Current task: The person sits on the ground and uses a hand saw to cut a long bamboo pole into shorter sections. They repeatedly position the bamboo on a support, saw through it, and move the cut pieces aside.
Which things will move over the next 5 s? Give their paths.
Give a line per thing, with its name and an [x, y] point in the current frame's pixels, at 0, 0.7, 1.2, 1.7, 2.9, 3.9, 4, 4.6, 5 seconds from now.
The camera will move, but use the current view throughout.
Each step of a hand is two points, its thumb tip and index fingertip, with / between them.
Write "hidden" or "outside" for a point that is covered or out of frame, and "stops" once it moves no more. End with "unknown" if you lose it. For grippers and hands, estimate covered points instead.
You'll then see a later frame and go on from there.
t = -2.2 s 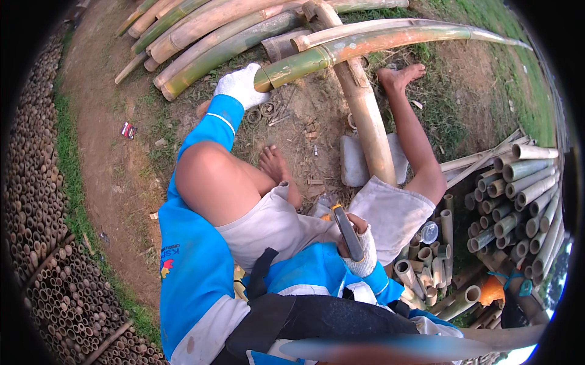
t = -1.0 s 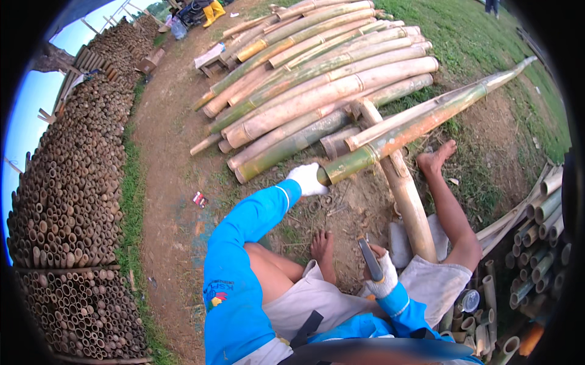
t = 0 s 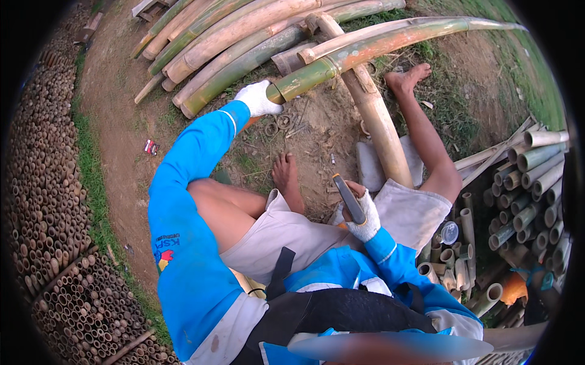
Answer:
hand saw with orange and black handle: [335, 177] [344, 185] [342, 191] [295, 126] [312, 147] stops
long green and orange bamboo pole: [393, 40] [386, 42] [381, 45] [357, 54] [416, 38] [416, 38] [416, 38] [437, 32] [444, 31]
short orange bamboo section: [251, 121] [251, 121] [251, 121] [251, 121] [319, 147] [481, 232] [479, 226] [457, 199] [457, 199]
left hand: [280, 110]/[270, 93] [280, 109]/[271, 93] [281, 109]/[271, 94] [270, 111]/[262, 92] [312, 104]/[304, 111] [317, 124]/[318, 112] [318, 124]/[321, 112] [313, 84]/[318, 51] [317, 90]/[298, 45]
right hand: [342, 206]/[343, 180] [349, 211]/[351, 186] [344, 212]/[345, 191] [306, 161]/[308, 137] [322, 144]/[307, 147] [481, 215]/[479, 210] [479, 200]/[478, 196] [378, 146]/[387, 129] [378, 142]/[391, 128]

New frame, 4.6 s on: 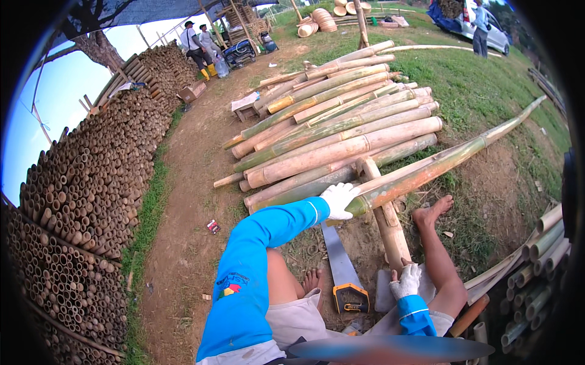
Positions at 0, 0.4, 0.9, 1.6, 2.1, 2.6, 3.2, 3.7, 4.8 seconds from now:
long green and orange bamboo pole: [448, 162] [455, 159] [465, 155] [461, 157] [463, 157] [464, 156] [470, 155] [470, 154] [458, 160]
left hand: [350, 217]/[358, 190] [353, 222]/[345, 184] [348, 223]/[338, 199] [346, 224]/[340, 210] [343, 225]/[336, 207] stops

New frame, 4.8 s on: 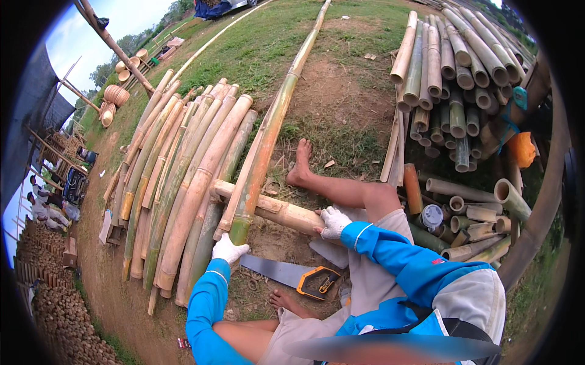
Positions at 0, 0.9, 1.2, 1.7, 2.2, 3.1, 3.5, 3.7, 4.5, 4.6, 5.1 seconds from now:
long green and orange bamboo pole: [279, 111] [274, 130] [264, 157] [259, 157] [262, 153] stops
left hand: [247, 248]/[229, 240] [244, 274]/[229, 260] [232, 311]/[218, 299] [237, 264]/[213, 246] [248, 250]/[227, 225] stops

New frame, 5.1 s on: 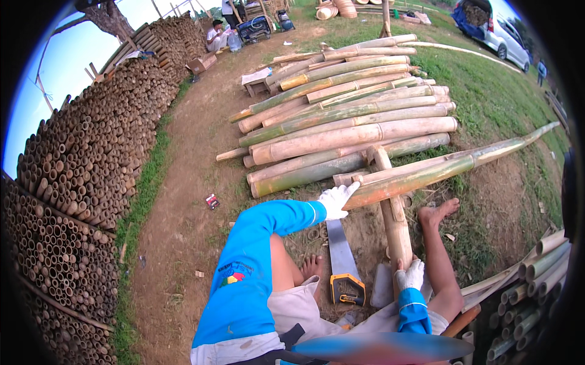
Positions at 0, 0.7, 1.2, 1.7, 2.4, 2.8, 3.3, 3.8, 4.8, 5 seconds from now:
long green and orange bamboo pole: [435, 171] [443, 170] [448, 170] [473, 160] [464, 161] [458, 164] [442, 171] [472, 161] [440, 174] [439, 171]
right hand: [400, 262]/[415, 256] [401, 263]/[416, 255] [354, 151]/[348, 121] [332, 54]/[340, 59] [357, 66]/[358, 73] [375, 90]/[365, 74] [351, 145]/[339, 105] [331, 53]/[338, 58] [396, 246]/[408, 236] [395, 247]/[408, 235]

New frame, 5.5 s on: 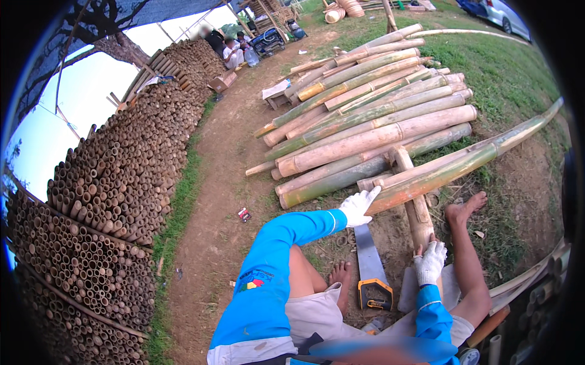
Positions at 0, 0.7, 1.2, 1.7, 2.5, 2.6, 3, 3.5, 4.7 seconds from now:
right hand: [423, 249]/[435, 235] [423, 248]/[435, 235] [428, 224]/[433, 205] [554, 244]/[532, 137] [531, 199]/[500, 126] [496, 194]/[442, 149] [424, 251]/[427, 244] [425, 262]/[432, 251] [373, 272]/[380, 258]

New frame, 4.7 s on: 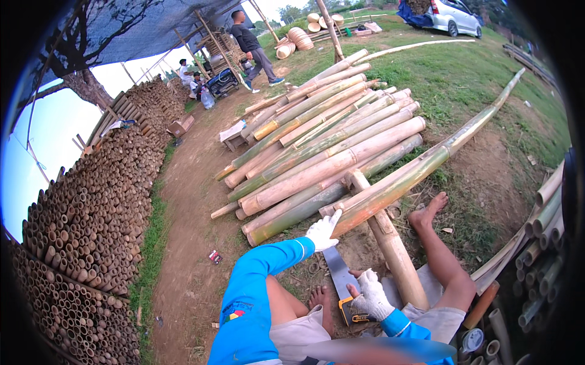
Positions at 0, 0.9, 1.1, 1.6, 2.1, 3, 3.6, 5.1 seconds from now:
left hand: [336, 242]/[338, 209] [337, 243]/[340, 209] [325, 198]/[318, 187] [252, 102]/[243, 94] [265, 116]/[252, 108] [313, 200]/[302, 192] [311, 215]/[302, 205] [310, 221]/[304, 213]
right hand: [350, 288]/[353, 274] [304, 298]/[305, 301] [305, 299]/[299, 298] [309, 295]/[303, 297] [316, 292]/[311, 297] [315, 298]/[317, 301] [312, 299]/[313, 302] [322, 298]/[316, 297]

